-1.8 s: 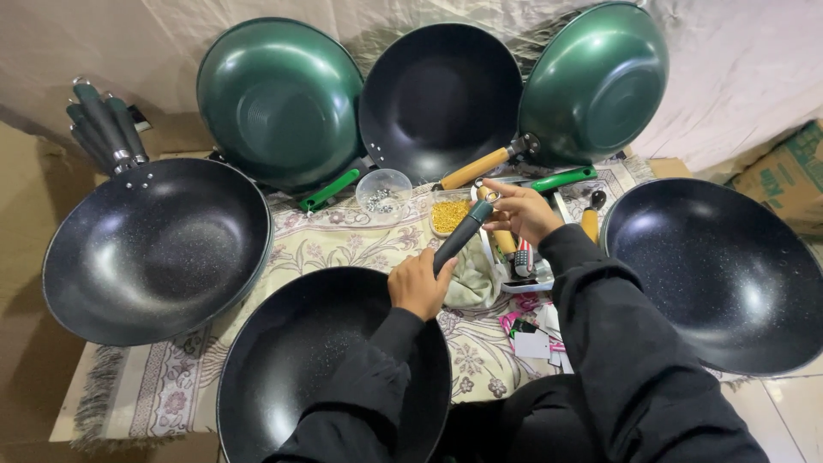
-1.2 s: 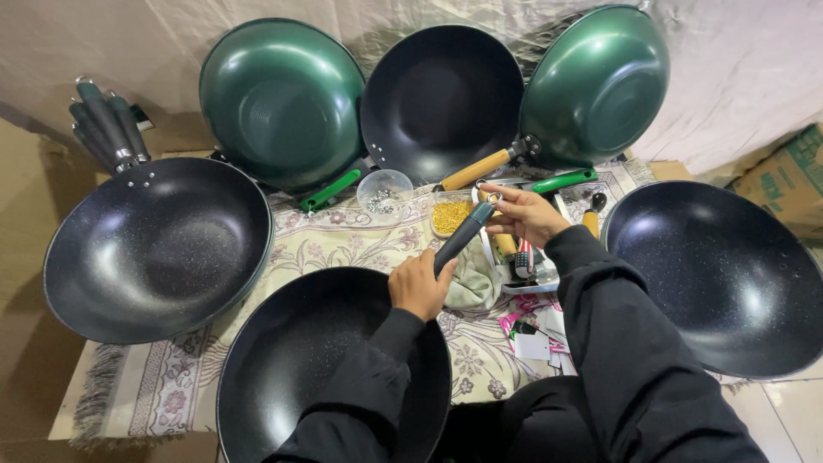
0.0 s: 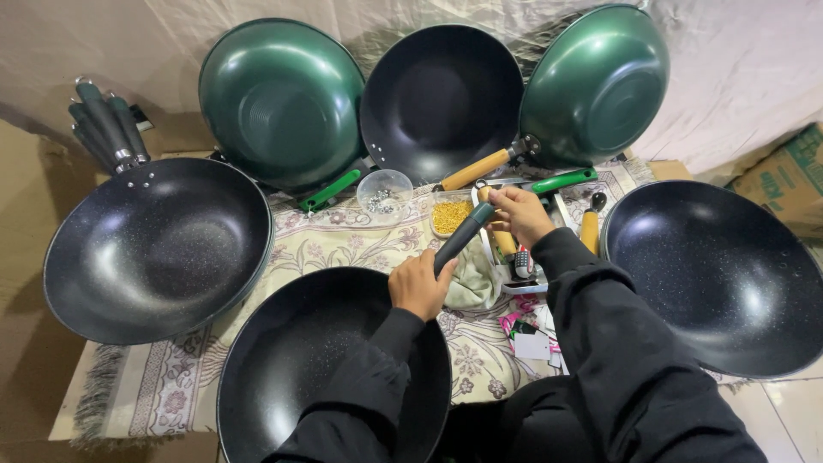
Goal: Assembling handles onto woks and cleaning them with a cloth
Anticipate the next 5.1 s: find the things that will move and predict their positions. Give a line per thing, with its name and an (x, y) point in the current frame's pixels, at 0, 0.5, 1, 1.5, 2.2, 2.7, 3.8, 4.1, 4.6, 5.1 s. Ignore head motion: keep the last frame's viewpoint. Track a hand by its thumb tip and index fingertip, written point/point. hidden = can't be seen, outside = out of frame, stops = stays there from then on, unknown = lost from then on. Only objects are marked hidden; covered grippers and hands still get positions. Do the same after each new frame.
right hand: (489, 191)/(487, 199) (498, 192)/(479, 184) (491, 191)/(482, 196) (490, 203)/(480, 188) (494, 208)/(484, 183) (497, 205)/(488, 176) (497, 193)/(483, 187) (487, 196)/(482, 191) (501, 191)/(491, 181) (496, 213)/(489, 183)

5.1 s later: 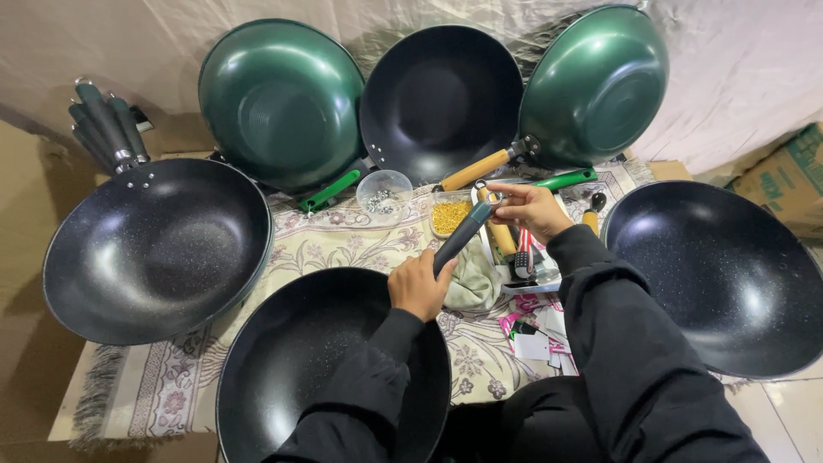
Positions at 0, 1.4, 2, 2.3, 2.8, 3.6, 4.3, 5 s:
left hand: (457, 264)/(432, 268) (457, 263)/(433, 267) (458, 264)/(433, 268) (458, 265)/(433, 269) (482, 241)/(466, 211) (487, 229)/(468, 223) stops
right hand: (495, 214)/(489, 184) (495, 207)/(491, 186) (497, 203)/(492, 188) (498, 203)/(490, 189) (497, 204)/(491, 193) (500, 195)/(496, 198) (492, 201)/(489, 191) (498, 193)/(494, 188)

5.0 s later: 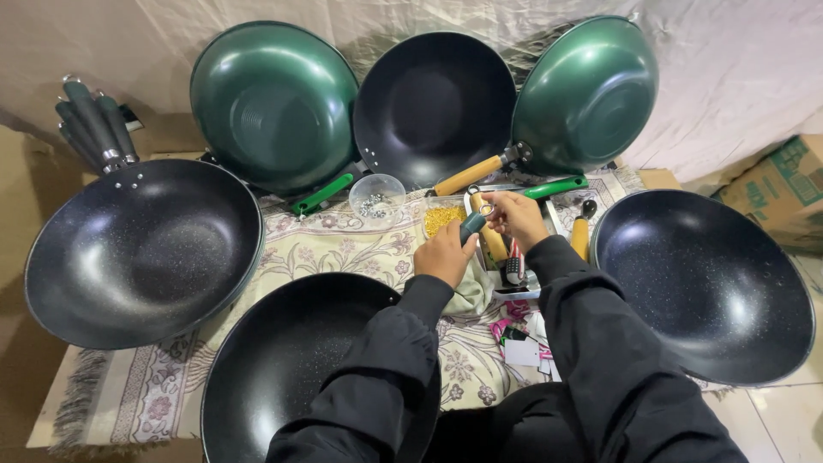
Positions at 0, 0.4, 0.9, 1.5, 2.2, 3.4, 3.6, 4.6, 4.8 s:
right hand: (488, 199)/(485, 194) (489, 219)/(483, 197) (487, 216)/(481, 197) (483, 208)/(483, 202) (488, 221)/(482, 200) (488, 219)/(485, 199) (487, 216)/(485, 200) (489, 220)/(483, 200) (485, 223)/(482, 202)

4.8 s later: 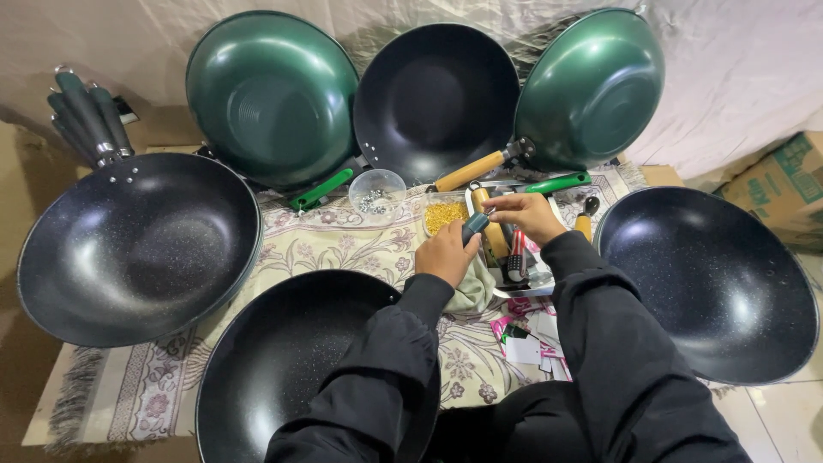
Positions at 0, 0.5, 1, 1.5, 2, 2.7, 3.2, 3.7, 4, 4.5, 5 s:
left hand: (480, 237)/(460, 230) (479, 236)/(461, 229) (476, 237)/(457, 228) (476, 239)/(459, 231) (458, 263)/(438, 259) (459, 259)/(440, 261) (459, 260)/(440, 262) (458, 262)/(441, 263) (458, 264)/(441, 261) (453, 278)/(432, 276) (451, 275)/(427, 281)
right hand: (487, 219)/(484, 198) (483, 209)/(486, 202) (483, 196)/(479, 198) (486, 204)/(482, 205) (483, 205)/(480, 200) (486, 214)/(481, 200) (486, 213)/(479, 202) (487, 215)/(478, 199) (486, 220)/(477, 202) (487, 220)/(480, 210) (479, 202)/(479, 204)

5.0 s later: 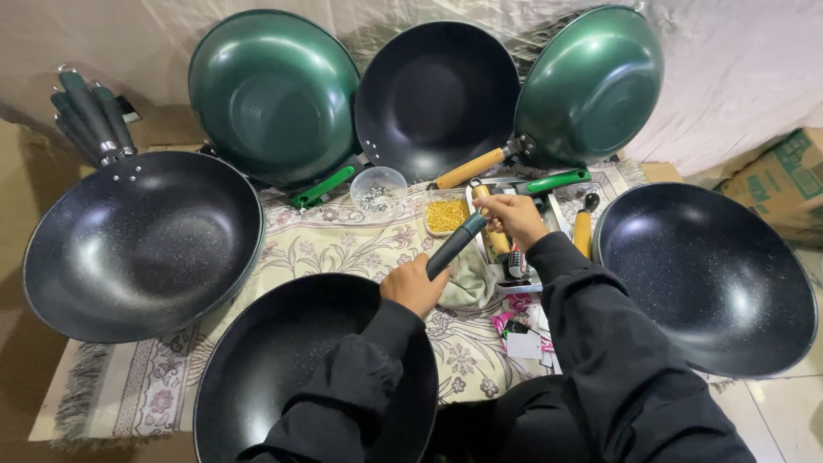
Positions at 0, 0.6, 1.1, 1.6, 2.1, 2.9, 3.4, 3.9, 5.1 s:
right hand: (478, 198)/(478, 200) (484, 217)/(479, 198) (483, 211)/(478, 197) (475, 206)/(475, 197) (488, 214)/(477, 194) (481, 216)/(476, 200) (476, 209)/(477, 204) (475, 206)/(479, 204) (487, 212)/(474, 202)

